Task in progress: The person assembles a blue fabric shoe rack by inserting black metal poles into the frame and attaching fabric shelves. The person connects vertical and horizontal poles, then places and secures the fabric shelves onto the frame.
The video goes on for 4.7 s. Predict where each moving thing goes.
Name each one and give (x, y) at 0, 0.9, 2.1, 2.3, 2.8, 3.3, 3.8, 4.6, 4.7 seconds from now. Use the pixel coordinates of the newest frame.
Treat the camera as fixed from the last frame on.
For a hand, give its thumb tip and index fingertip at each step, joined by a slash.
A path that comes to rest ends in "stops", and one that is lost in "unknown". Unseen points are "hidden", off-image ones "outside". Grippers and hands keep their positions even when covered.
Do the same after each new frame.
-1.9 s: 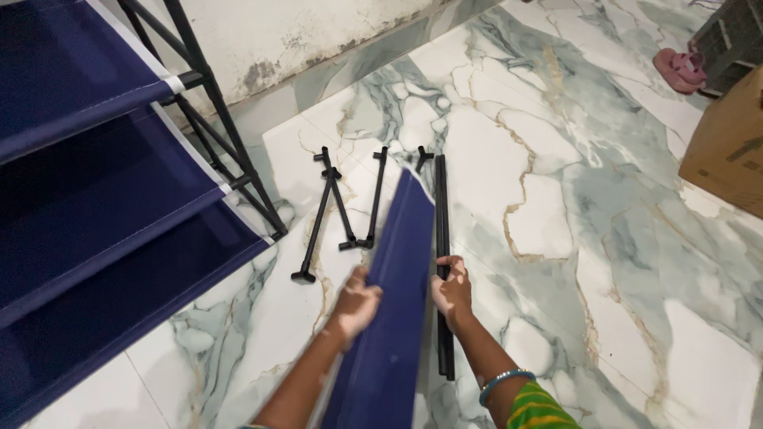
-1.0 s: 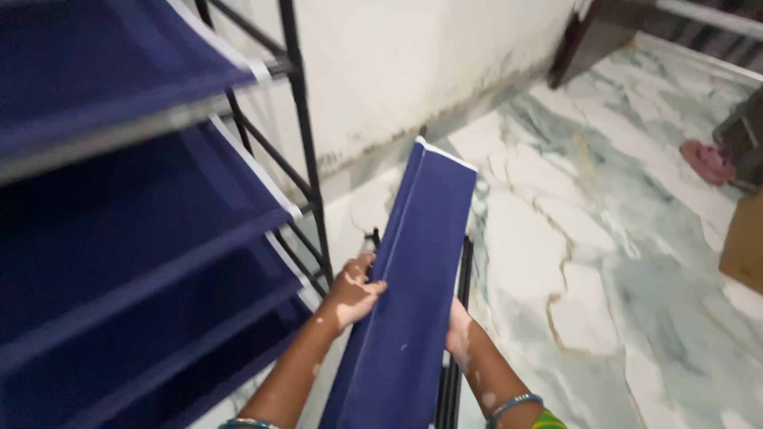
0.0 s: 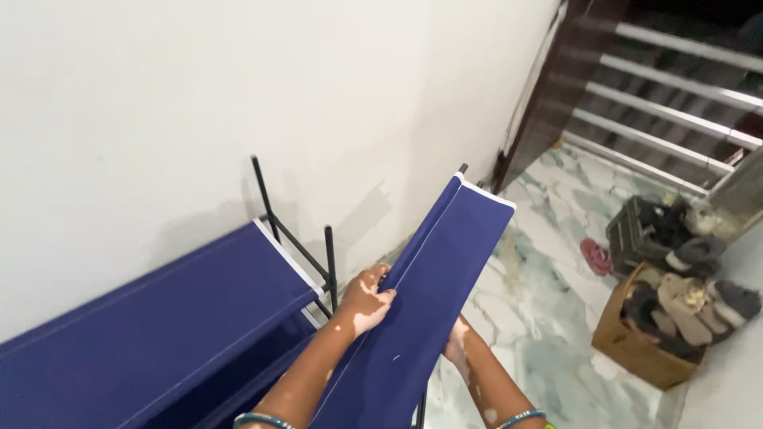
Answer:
blue fabric shelf with two poles: (411, 319) (125, 336) (128, 372) (140, 363) (177, 367) (189, 375) (147, 358) stops
left hand: (392, 290)/(387, 264) outside (6, 266)/(49, 237) (35, 260)/(76, 233) (99, 277)/(125, 252) (115, 302)/(132, 285) (112, 307)/(138, 281) (167, 311)/(179, 288) (201, 315)/(210, 294)
right hand: (434, 298)/(420, 305) (106, 411)/(132, 409) (179, 357)/(213, 371) (184, 348)/(207, 370) (226, 349)/(255, 362) (245, 370)/(244, 389) (232, 367)/(220, 374) (268, 351)/(255, 353) (300, 347)/(290, 350)

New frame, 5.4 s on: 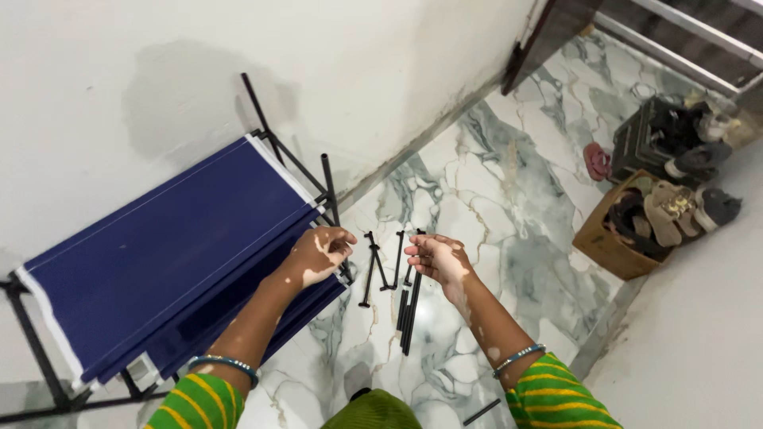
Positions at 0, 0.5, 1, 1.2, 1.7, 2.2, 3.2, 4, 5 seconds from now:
black crossbar with corner connectors: (411, 262) (411, 262) (411, 262) (411, 262) (411, 262) (415, 274) (426, 235) (464, 126) (367, 62)
left hand: (347, 253)/(351, 246) (411, 247)/(419, 246) (408, 260)/(415, 251) (408, 268)/(413, 263) (403, 290)/(406, 291) (394, 302)/(391, 297) (412, 262)/(413, 258) (449, 155)/(452, 152) (356, 46)/(364, 61)
right hand: (427, 242)/(413, 240) (448, 231)/(437, 231) (447, 243)/(437, 245) (446, 255)/(438, 259) (423, 292)/(419, 294) (407, 299)/(414, 298) (419, 261)/(422, 262) (462, 156)/(459, 152) (389, 96)/(360, 96)

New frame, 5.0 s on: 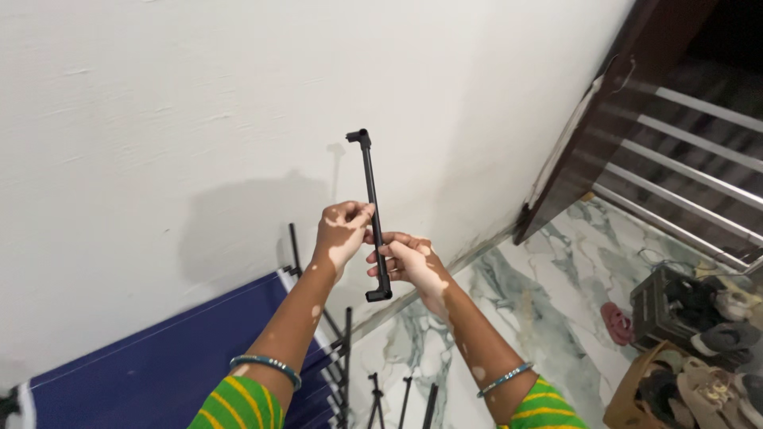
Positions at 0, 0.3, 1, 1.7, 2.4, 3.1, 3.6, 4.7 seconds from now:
black crossbar with corner connectors: (374, 216) (348, 226) (323, 236) (327, 244) (332, 250) (332, 266) (336, 272) (334, 276)
left hand: (369, 208)/(374, 216) (346, 224)/(348, 231) (323, 229)/(323, 232) (326, 236)/(325, 240) (334, 250)/(328, 247) (332, 266)/(330, 267) (297, 268)/(297, 258) (302, 258)/(297, 253)
right hand: (391, 244)/(369, 240) (358, 263)/(338, 258) (349, 266)/(339, 272) (345, 276)/(340, 276) (343, 276)/(339, 281) (343, 280)/(339, 291) (347, 282)/(343, 294) (347, 289)/(343, 300)

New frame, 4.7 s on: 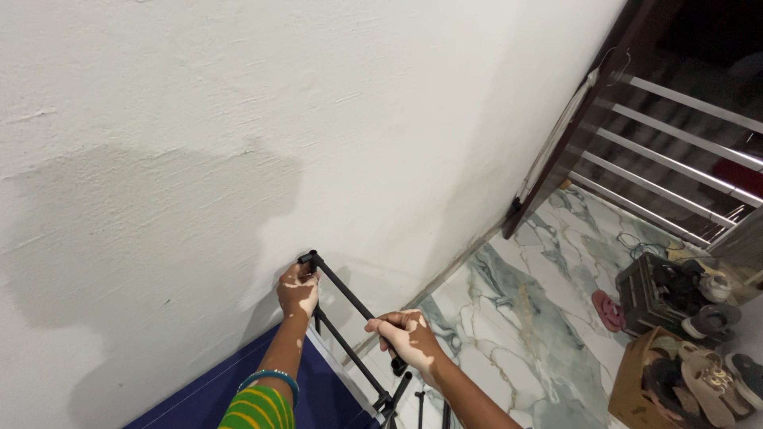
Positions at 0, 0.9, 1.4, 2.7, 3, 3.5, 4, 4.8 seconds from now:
black crossbar with corner connectors: (356, 305) (357, 303) (358, 303) (363, 292) (366, 292) (364, 290) (363, 291) (356, 290)
left hand: (316, 273)/(311, 267) (308, 264)/(313, 262) (314, 245)/(320, 261) (389, 336)/(401, 346) (391, 337)/(405, 348) (383, 325)/(401, 338) (374, 320)/(392, 323) (370, 330)/(388, 323)
right hand: (373, 323)/(366, 333) (371, 321)/(365, 330) (370, 321)/(365, 330) (387, 322)/(387, 323) (386, 330)/(384, 315) (388, 330)/(384, 315) (387, 328)/(384, 323) (373, 336)/(379, 328)

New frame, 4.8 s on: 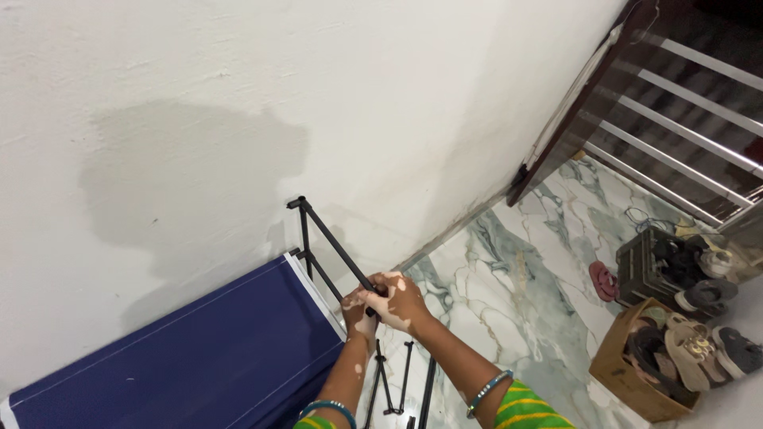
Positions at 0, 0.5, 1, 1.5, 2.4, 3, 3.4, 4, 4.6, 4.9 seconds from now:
left hand: (362, 287)/(380, 279) (305, 231)/(289, 224) (326, 222)/(306, 199) (320, 220)/(306, 198) (352, 231)/(344, 219) (430, 233)/(435, 227) (463, 259)/(467, 254) (450, 322)/(453, 319) (430, 347)/(428, 335) (421, 369)/(406, 348)
right hand: (361, 294)/(367, 285) (344, 294)/(362, 274) (341, 306)/(361, 305) (341, 303)/(361, 304) (385, 257)/(387, 275) (461, 250)/(446, 265) (512, 267)/(497, 278) (493, 309)/(483, 318) (456, 330)/(447, 337) (435, 350)/(428, 358)

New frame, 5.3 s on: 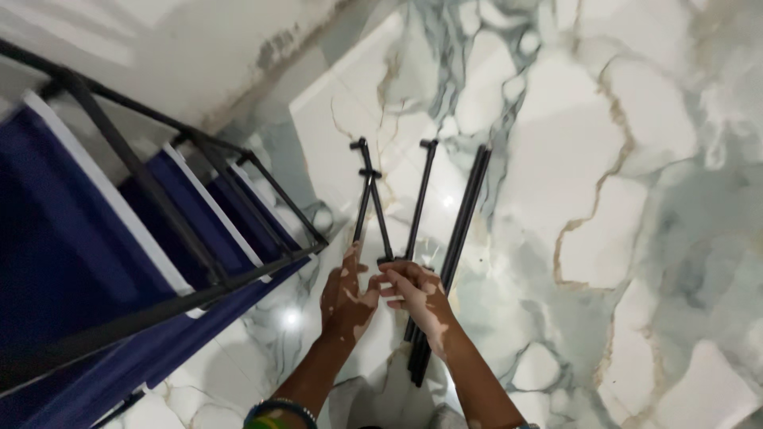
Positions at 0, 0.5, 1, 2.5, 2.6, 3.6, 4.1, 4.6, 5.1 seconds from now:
black crossbar with corner connectors: (360, 224) (377, 220) (375, 204) (492, 245) (510, 232) hidden hidden hidden hidden
left hand: (374, 282)/(356, 247) (372, 262)/(362, 243) (377, 253)/(376, 248) (482, 348)/(496, 308) (486, 345)/(500, 288) unknown
right hand: (393, 268)/(381, 267) (392, 259)/(384, 256) (404, 257)/(394, 252) outside outside unknown

